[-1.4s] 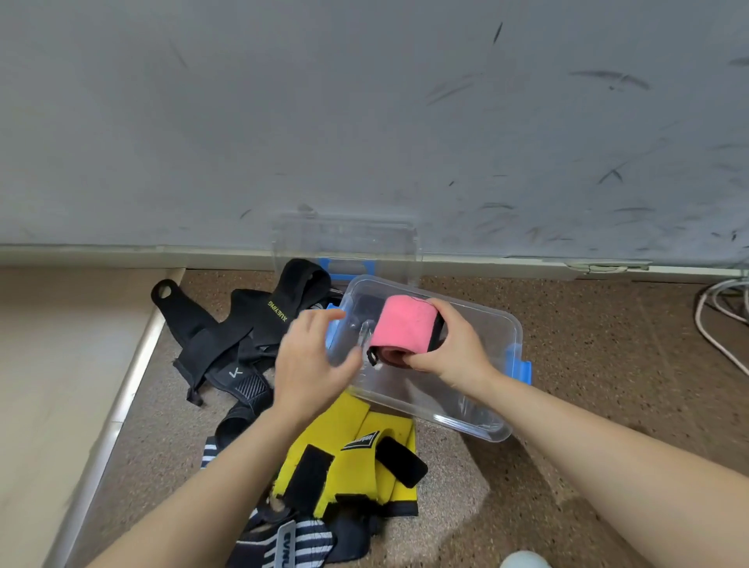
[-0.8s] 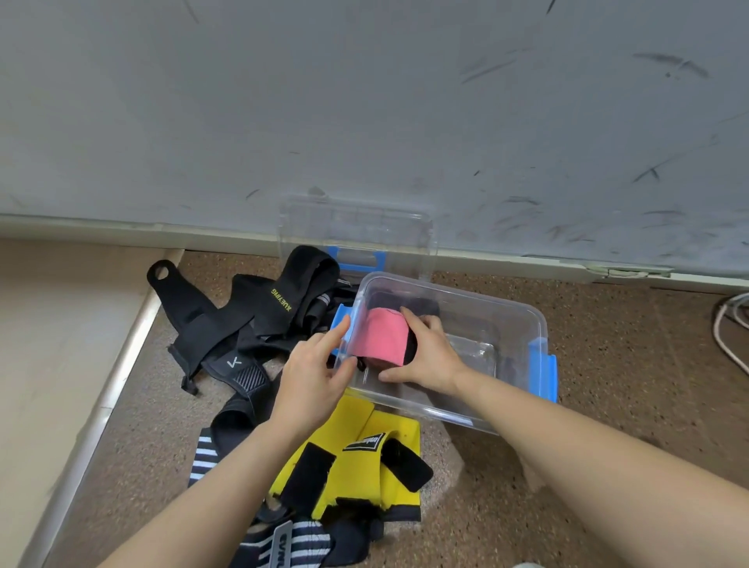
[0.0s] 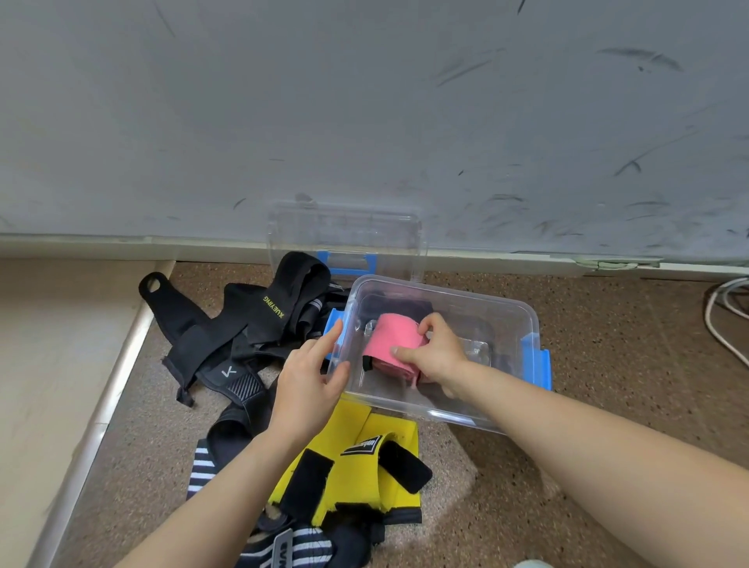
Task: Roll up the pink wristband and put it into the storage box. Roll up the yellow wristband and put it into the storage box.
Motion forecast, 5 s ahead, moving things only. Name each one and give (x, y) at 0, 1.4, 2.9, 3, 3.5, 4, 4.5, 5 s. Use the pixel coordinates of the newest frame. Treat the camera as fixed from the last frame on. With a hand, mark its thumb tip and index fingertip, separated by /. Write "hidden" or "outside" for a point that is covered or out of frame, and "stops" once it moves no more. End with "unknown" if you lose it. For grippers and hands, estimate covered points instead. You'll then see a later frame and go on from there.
pink wristband: (393, 344) (376, 378) stops
yellow wristband: (322, 457) (326, 438) outside outside outside outside outside outside
yellow wristband: (376, 467) (358, 478) outside (443, 555) outside outside outside outside
left hand: (343, 361)/(336, 317) (322, 470)/(305, 435) (232, 509)/(251, 394) (234, 483)/(254, 375) outside/(342, 444) outside/(406, 509) outside (205, 479)/(129, 477)
right hand: (392, 350)/(418, 334) (373, 513)/(351, 447) (489, 520)/(451, 459) (509, 494)/(449, 495) (439, 459)/(406, 463) outside outside outside

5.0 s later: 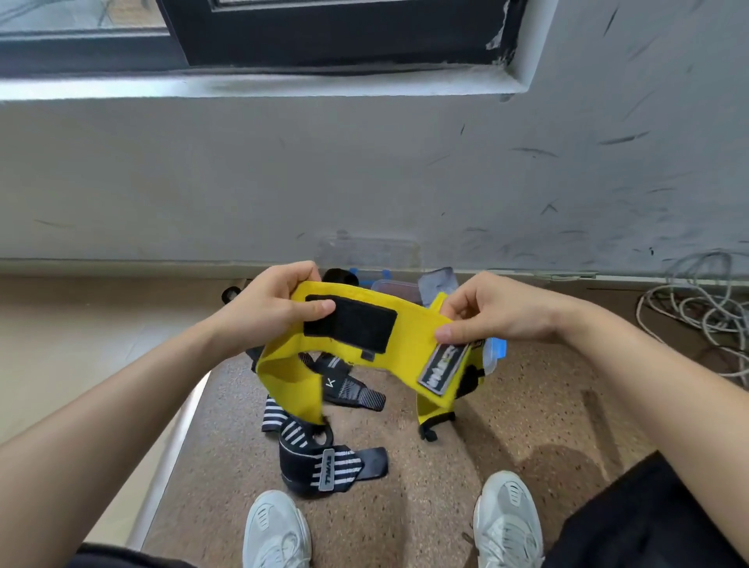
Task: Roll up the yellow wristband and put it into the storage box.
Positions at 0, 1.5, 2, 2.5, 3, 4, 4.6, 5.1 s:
yellow wristband: (357, 330) (364, 321) (363, 327) (352, 309) (310, 323) (375, 281) (382, 279) (397, 285)
yellow wristband: (454, 384) (439, 358) (427, 335) (467, 319) (446, 311) (399, 377) (394, 373) (400, 380)
left hand: (335, 305)/(312, 304) (362, 308)/(329, 300) (365, 313)/(354, 312) (343, 287)/(338, 268) (316, 270)/(318, 266) (351, 264)/(354, 239) (360, 269)/(364, 240) (374, 278)/(378, 252)
right hand: (434, 338)/(454, 346) (418, 315)/(406, 288) (445, 256)/(458, 251) (464, 251)/(466, 206) (464, 254)/(463, 209) (394, 294)/(387, 314) (388, 298)/(405, 274) (431, 244)/(406, 258)

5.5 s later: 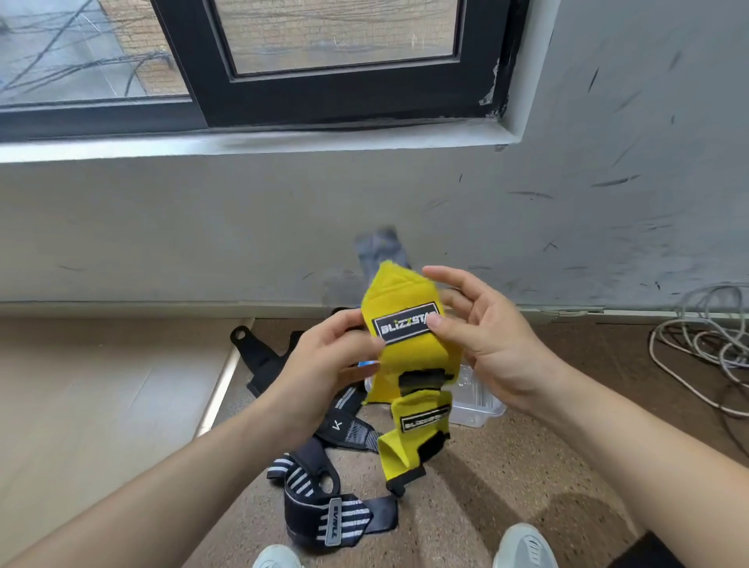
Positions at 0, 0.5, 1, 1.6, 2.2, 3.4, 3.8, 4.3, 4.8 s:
yellow wristband: (407, 334) (421, 378) (391, 384) (399, 384) (385, 373) (397, 378) (385, 367) (403, 379) (407, 352)
yellow wristband: (418, 430) (430, 464) (408, 466) (407, 459) (404, 451) (394, 450) (390, 440) (412, 464) (400, 436)
left hand: (382, 344)/(388, 316) (363, 339)/(384, 305) (356, 307)/(352, 297) (385, 337)/(383, 316) (373, 322)/(371, 317) (390, 345)/(380, 294) (386, 334)/(375, 312) (399, 352)/(390, 326) (392, 338)/(391, 313)
right hand: (426, 323)/(422, 276) (413, 333)/(410, 320) (400, 360)/(403, 333) (403, 354)/(393, 320) (401, 351)/(401, 307) (414, 342)/(408, 308) (409, 319)/(393, 311) (415, 326)/(402, 307) (415, 326)/(419, 277)

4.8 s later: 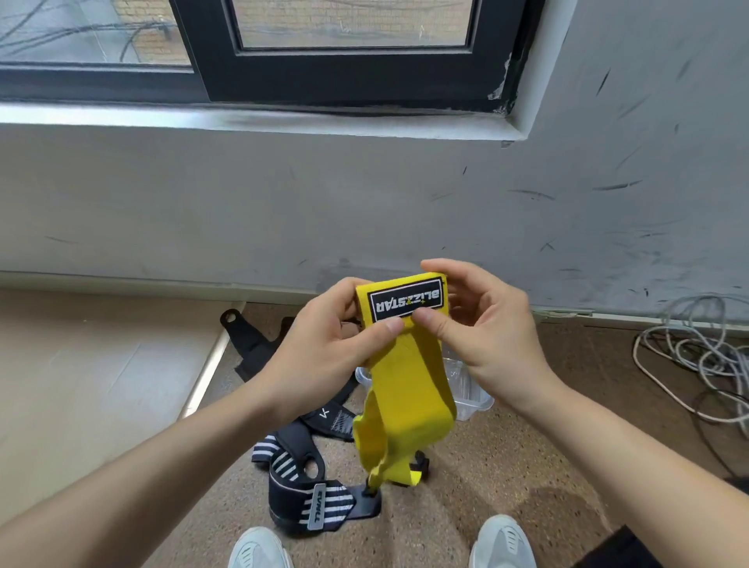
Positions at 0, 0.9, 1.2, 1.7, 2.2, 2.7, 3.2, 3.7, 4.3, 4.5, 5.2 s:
yellow wristband: (406, 340) (402, 345) (398, 339) (394, 322) (392, 327) (393, 325) (394, 321) (400, 323) (398, 326) (395, 325) (398, 317)
yellow wristband: (396, 422) (400, 422) (394, 412) (375, 398) (392, 380) (393, 372) (389, 353) (407, 347) (396, 342) (392, 340) (400, 333)
left hand: (393, 324)/(392, 300) (388, 324)/(395, 291) (377, 300)/(384, 273) (393, 316)/(377, 280) (384, 321)/(382, 289) (395, 315)/(398, 284) (396, 331)/(396, 282) (397, 345)/(396, 287) (406, 314)/(397, 290) (406, 314)/(390, 284) (403, 336)/(391, 281)
right hand: (415, 314)/(422, 265) (422, 299)/(400, 295) (423, 317)/(407, 296) (410, 318)/(407, 264) (420, 287)/(394, 292) (421, 314)/(403, 290) (413, 329)/(408, 257) (421, 308)/(404, 273) (411, 330)/(413, 291) (403, 336)/(407, 286) (417, 294)/(403, 277)

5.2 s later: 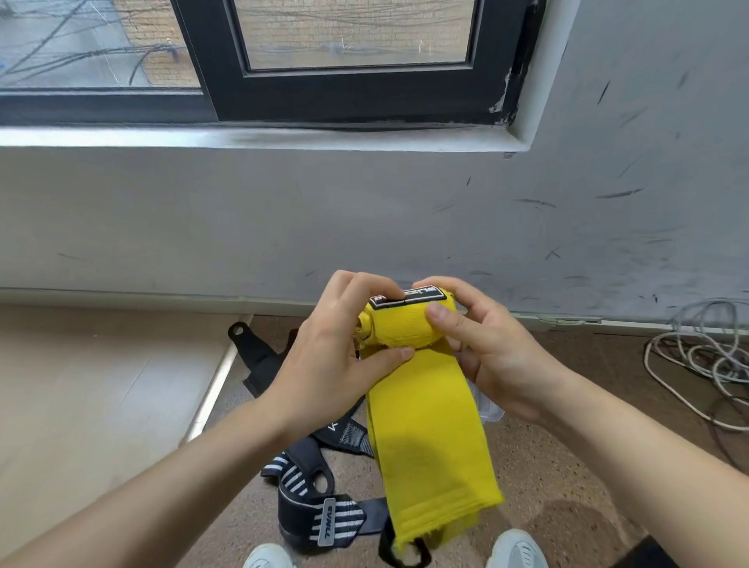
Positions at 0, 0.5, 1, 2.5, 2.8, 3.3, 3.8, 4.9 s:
yellow wristband: (407, 330) (404, 323) (400, 325) (404, 302) (404, 305) (407, 305) (409, 313) (399, 356)
yellow wristband: (410, 345) (404, 334) (400, 335) (403, 314) (401, 316) (407, 319) (409, 321) (399, 356)
left hand: (414, 349)/(400, 295) (403, 319)/(388, 278) (401, 340)/(386, 282) (386, 307)/(379, 269) (397, 321)/(371, 255) (393, 337)/(380, 262) (395, 295)/(385, 261) (403, 378)/(391, 325)
right hand: (426, 307)/(411, 290) (426, 335)/(425, 269) (432, 305)/(418, 267) (426, 329)/(435, 264) (416, 346)/(428, 282) (442, 304)/(425, 261) (427, 340)/(438, 283) (415, 390)/(406, 307)

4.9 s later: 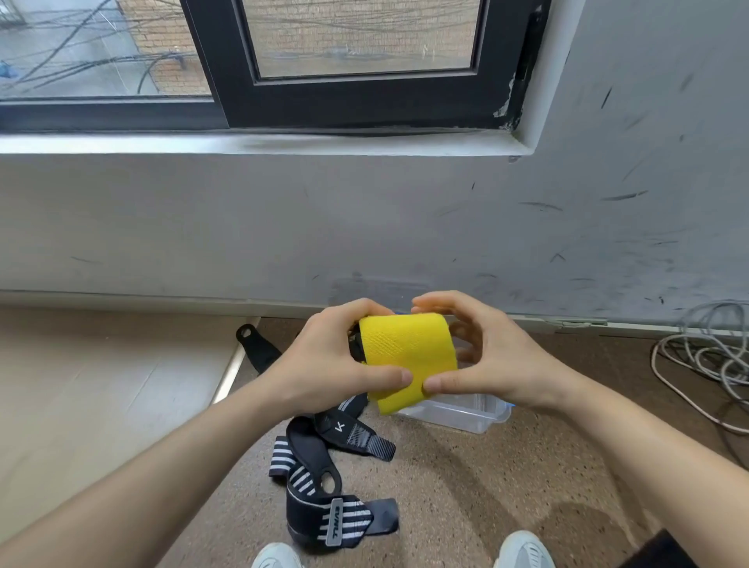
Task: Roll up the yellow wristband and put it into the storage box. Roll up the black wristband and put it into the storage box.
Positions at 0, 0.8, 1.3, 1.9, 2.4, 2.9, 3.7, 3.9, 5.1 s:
yellow wristband: (407, 355) (402, 305) (418, 316) (442, 344) (443, 370) stops
yellow wristband: (407, 355) (402, 305) (418, 316) (442, 344) (443, 370) stops
black wristband with K logo: (343, 430) (343, 430) (343, 430) (343, 430) (343, 430) (343, 430) (343, 430) (334, 413) (340, 405)
left hand: (412, 377)/(399, 325) (420, 324)/(376, 298) (407, 322)/(399, 293) (419, 361)/(419, 335) (396, 402)/(393, 396) (396, 398)/(393, 395) (306, 450)/(289, 423) (307, 430)/(299, 423) (322, 415)/(329, 401)
right hand: (424, 389)/(414, 308) (415, 341)/(431, 281) (427, 332)/(434, 290) (441, 354)/(445, 326) (445, 380)/(447, 356) (445, 384)/(450, 359) (360, 463)/(355, 430) (371, 474)/(359, 437) (385, 437)/(360, 422)

